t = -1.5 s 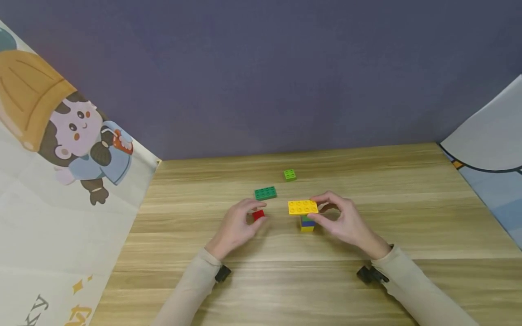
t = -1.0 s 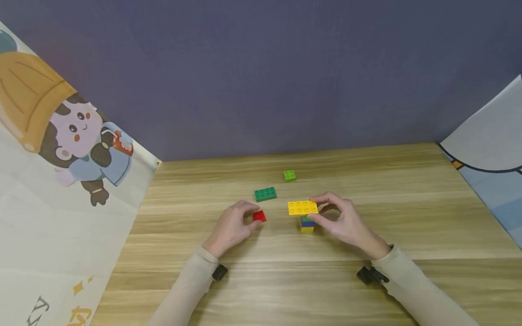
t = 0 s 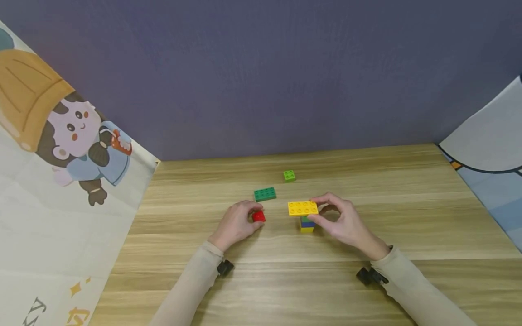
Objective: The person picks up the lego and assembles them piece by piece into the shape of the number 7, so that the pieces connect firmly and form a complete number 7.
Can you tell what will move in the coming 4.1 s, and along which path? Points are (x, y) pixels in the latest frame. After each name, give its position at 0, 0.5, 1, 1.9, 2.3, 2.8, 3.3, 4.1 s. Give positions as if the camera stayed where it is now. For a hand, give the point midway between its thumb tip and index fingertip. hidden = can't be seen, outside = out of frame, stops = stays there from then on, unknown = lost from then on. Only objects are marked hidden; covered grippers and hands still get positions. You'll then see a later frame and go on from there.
small red lego brick: (259, 216) (259, 216) (257, 212) (259, 208) (263, 210) (268, 208) (274, 208) (280, 208)
left hand: (265, 218) (265, 216) (263, 213) (267, 210) (272, 211) (278, 211) (283, 209) (289, 210)

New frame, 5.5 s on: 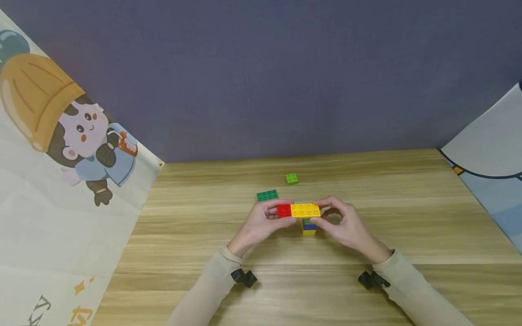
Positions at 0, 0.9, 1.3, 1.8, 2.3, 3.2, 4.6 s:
right hand: (316, 216) (316, 216) (319, 209) (317, 197) (312, 196) (295, 199) (278, 198)

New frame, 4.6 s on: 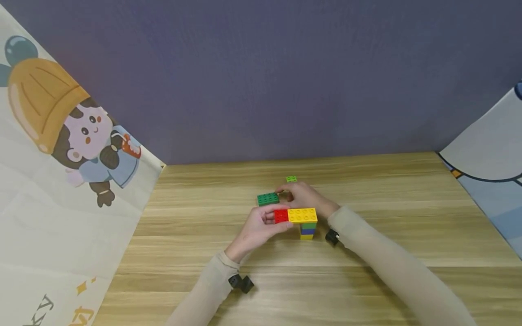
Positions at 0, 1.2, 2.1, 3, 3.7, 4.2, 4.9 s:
long dark green lego brick: (268, 199) (268, 200) (272, 198) (271, 196) (274, 197) (279, 192) (285, 191)
right hand: (279, 201) (276, 204) (279, 203) (279, 200) (282, 201) (288, 196) (295, 195)

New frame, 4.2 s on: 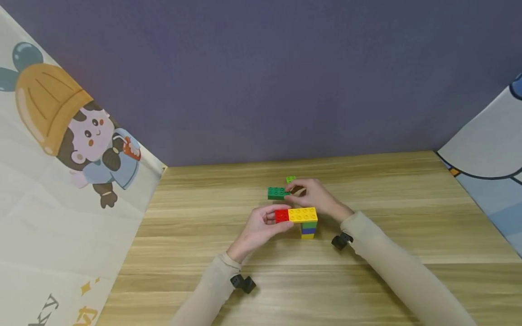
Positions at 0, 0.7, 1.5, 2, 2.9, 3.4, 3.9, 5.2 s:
long dark green lego brick: (278, 194) (284, 193) (290, 190) (294, 191) (294, 200) (292, 205) (290, 209) (288, 212)
right hand: (287, 197) (294, 196) (300, 194) (304, 195) (306, 205) (304, 211) (302, 215) (300, 219)

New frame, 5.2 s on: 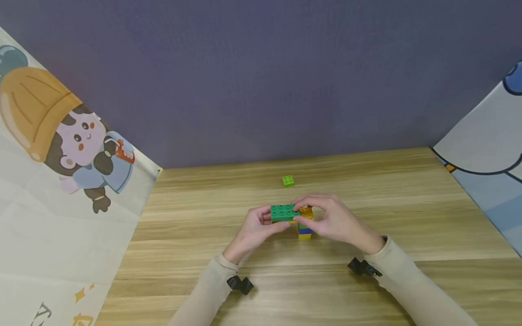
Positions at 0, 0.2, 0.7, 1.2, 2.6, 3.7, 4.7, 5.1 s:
left hand: (291, 219) (291, 219) (290, 220) (290, 221) (287, 208) (288, 213) (302, 214) (303, 215)

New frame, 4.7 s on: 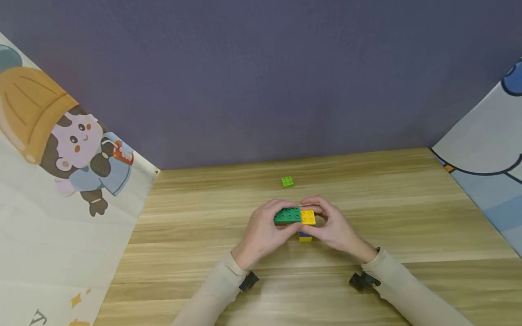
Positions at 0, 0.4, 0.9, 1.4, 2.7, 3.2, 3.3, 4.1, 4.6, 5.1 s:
right hand: (303, 217) (300, 221) (307, 209) (304, 191) (296, 180) (292, 180) stops

